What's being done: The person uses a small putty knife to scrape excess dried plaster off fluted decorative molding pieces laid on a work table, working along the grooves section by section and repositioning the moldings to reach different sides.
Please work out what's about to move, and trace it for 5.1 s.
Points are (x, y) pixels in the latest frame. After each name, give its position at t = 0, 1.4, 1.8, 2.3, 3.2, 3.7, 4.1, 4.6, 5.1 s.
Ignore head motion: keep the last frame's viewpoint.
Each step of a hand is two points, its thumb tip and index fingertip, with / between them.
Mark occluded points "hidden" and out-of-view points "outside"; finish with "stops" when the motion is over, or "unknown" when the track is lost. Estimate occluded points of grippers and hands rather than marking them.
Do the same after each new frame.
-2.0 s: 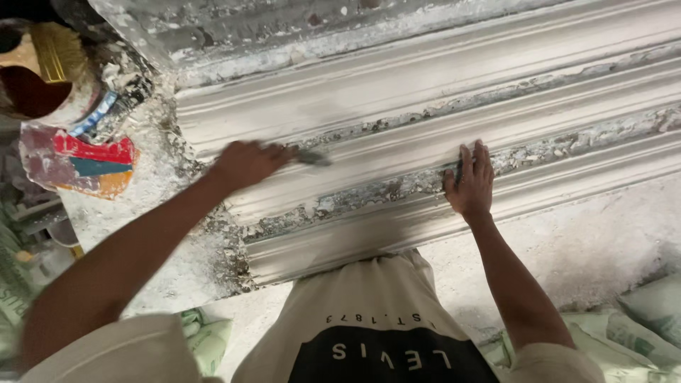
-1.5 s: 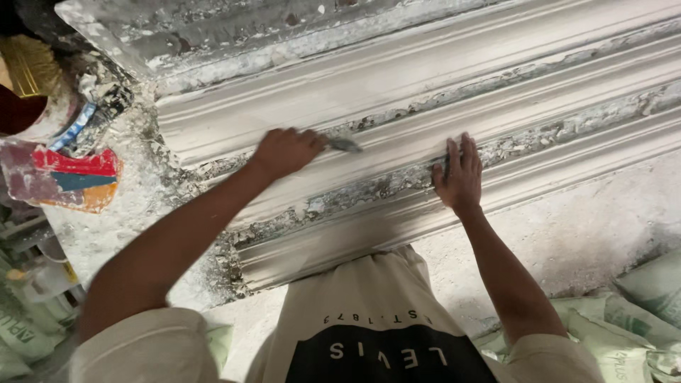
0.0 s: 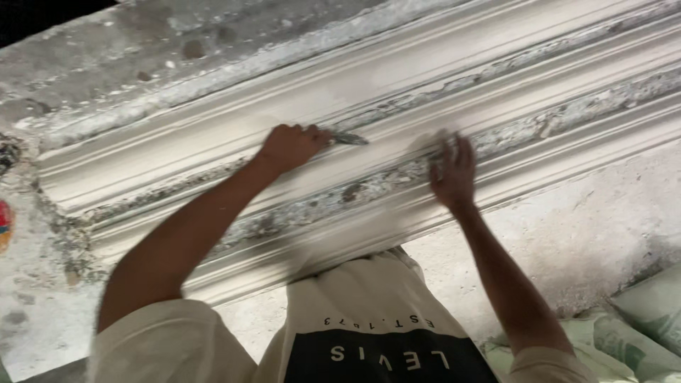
small metal putty knife: (344, 137) (403, 119) (467, 88) (497, 76) (581, 47) (574, 48) (632, 28) (669, 18) outside
left hand: (316, 146)/(325, 133) (366, 129)/(384, 119) (434, 98)/(447, 90) (465, 85)/(479, 76) (550, 57)/(559, 48) (538, 62)/(559, 46) (603, 39)/(616, 28) (638, 28)/(650, 21) outside
right hand: (433, 160)/(444, 136) (450, 159)/(459, 138) (465, 161)/(470, 141) (563, 116)/(575, 94) (554, 124)/(563, 101) (670, 69)/outside (678, 70)/outside outside (661, 86)/outside

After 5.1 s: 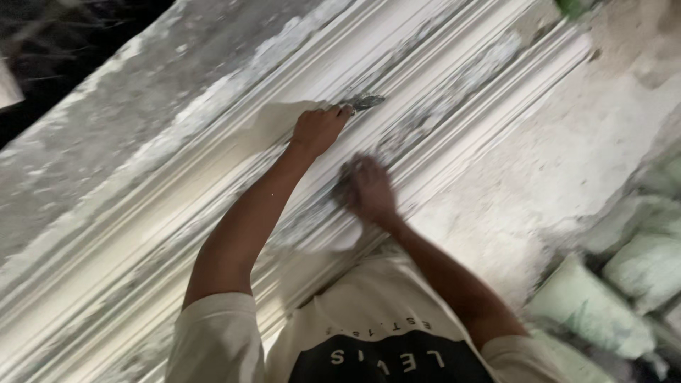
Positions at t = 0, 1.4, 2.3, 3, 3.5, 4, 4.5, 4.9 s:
small metal putty knife: (361, 102) (449, 39) outside (406, 163) (336, 218) outside outside outside
left hand: (339, 120)/(346, 109) (422, 59)/(431, 46) (488, 0)/(484, 1) (414, 168)/(402, 155) (348, 241)/(328, 229) outside outside outside
right hand: (350, 191)/(353, 161) (484, 83)/(490, 53) (483, 79)/(488, 53) (489, 60)/(495, 39) (382, 143)/(376, 120) (246, 323)/(238, 318) (130, 382)/(113, 380) outside

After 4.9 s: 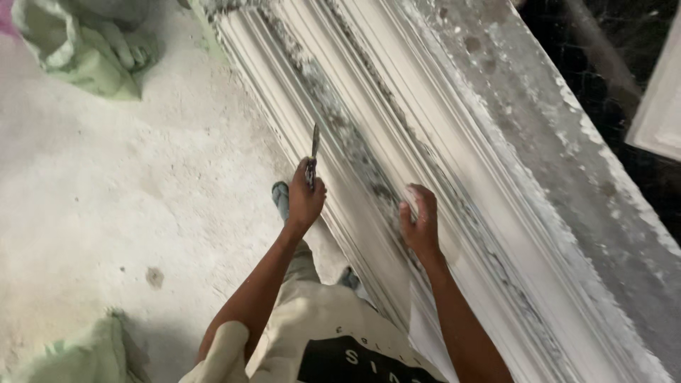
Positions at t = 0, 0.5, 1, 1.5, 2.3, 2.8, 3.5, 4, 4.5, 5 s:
small metal putty knife: (314, 152) (305, 41) (311, 50) (302, 39) (296, 30) (295, 31) (289, 55) (293, 38) (307, 57) (317, 72)
left hand: (317, 178)/(308, 157) (318, 70)/(303, 45) (322, 78)/(308, 57) (308, 71)/(298, 50) (305, 66)/(297, 50) (299, 60)/(294, 42) (269, 71)/(274, 56) (265, 32)/(280, 37) (277, 45)/(291, 52) (284, 55)/(296, 61)
right hand: (403, 202)/(409, 187) (356, 109)/(361, 93) (356, 106)/(362, 90) (356, 106)/(362, 89) (356, 105)/(363, 88) (355, 107)/(362, 89) (356, 109)/(362, 92) (356, 140)/(372, 130) (349, 195)/(367, 207) (350, 194)/(370, 205)

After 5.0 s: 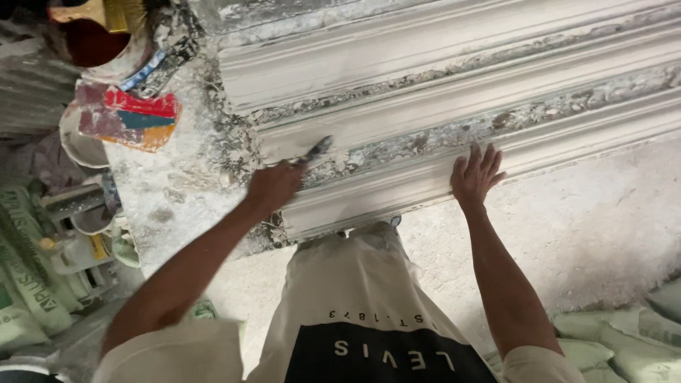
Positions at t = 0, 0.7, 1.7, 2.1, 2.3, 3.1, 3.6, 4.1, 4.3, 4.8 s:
small metal putty knife: (315, 151) (335, 147) (347, 145) (361, 144) (412, 129) (388, 128) (411, 123) (462, 113) (459, 113) (479, 112)
left hand: (289, 181)/(295, 170) (311, 176)/(316, 166) (330, 169)/(335, 163) (344, 168)/(351, 158) (388, 154)/(395, 148) (366, 151)/(372, 143) (393, 152)/(402, 134) (444, 138)/(446, 130) (440, 140)/(445, 129) (462, 143)/(467, 128)
right hand: (460, 156)/(473, 139) (470, 146)/(478, 140) (468, 147)/(476, 142) (468, 148)/(476, 142) (467, 147)/(476, 142) (479, 158)/(498, 137) (528, 115)/(542, 90) (531, 118)/(544, 92) (536, 117)/(547, 95) (540, 116)/(556, 90)

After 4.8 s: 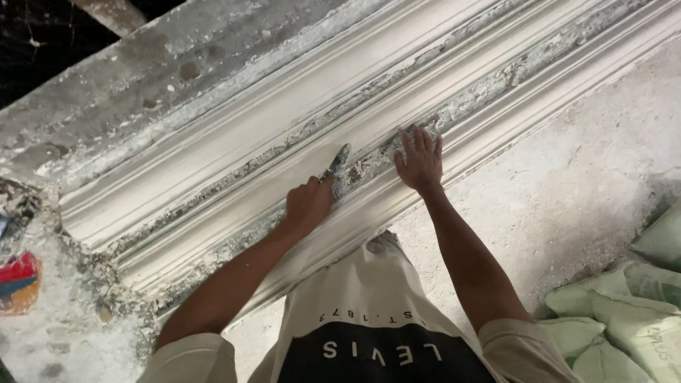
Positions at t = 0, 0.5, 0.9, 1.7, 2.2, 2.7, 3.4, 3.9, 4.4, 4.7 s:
small metal putty knife: (337, 162) (327, 169) (338, 158) (339, 152) (354, 146) (357, 150) (337, 189) (412, 156) (350, 159) (338, 155)
left hand: (330, 196)/(333, 179) (320, 199)/(322, 188) (326, 188)/(330, 180) (322, 183)/(327, 172) (344, 173)/(347, 162) (346, 179)/(349, 168) (363, 208)/(340, 208) (435, 172)/(417, 170) (355, 182)/(342, 172) (327, 184)/(332, 165)
right hand: (395, 150)/(399, 122) (396, 149)/(406, 123) (395, 151)/(403, 128) (450, 115)/(455, 91) (452, 115)/(456, 92) (458, 115)/(464, 94) (368, 159)/(364, 157) (448, 108)/(437, 95) (467, 96)/(461, 76) (486, 94)/(483, 75)

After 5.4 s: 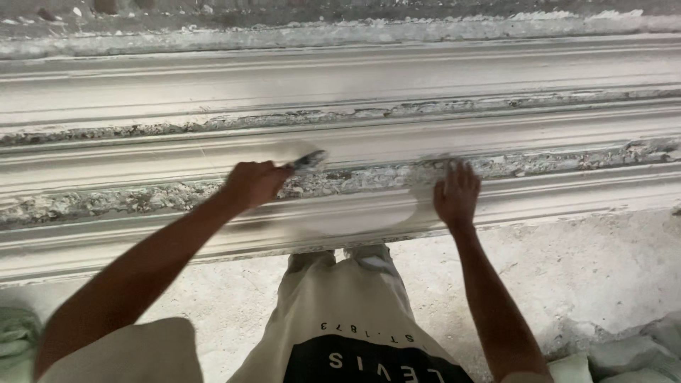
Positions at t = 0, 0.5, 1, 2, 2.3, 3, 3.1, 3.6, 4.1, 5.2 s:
small metal putty knife: (304, 162) (329, 162) (336, 161) (397, 158) (382, 158) (444, 150) (435, 151) (459, 150) (471, 148) (554, 145)
left hand: (281, 185)/(290, 174) (302, 184)/(314, 171) (312, 184)/(321, 171) (376, 179)/(381, 173) (364, 178)/(371, 171) (423, 167)/(431, 159) (413, 169)/(421, 158) (442, 172)/(449, 160) (455, 163)/(456, 160) (537, 165)/(543, 156)
right hand: (441, 177)/(449, 161) (457, 174)/(469, 159) (458, 173)/(470, 161) (458, 174)/(470, 164) (454, 174)/(468, 163) (532, 168)/(547, 154) (537, 166)/(556, 148) (530, 167)/(547, 147) (530, 167)/(549, 149) (529, 172)/(556, 155)

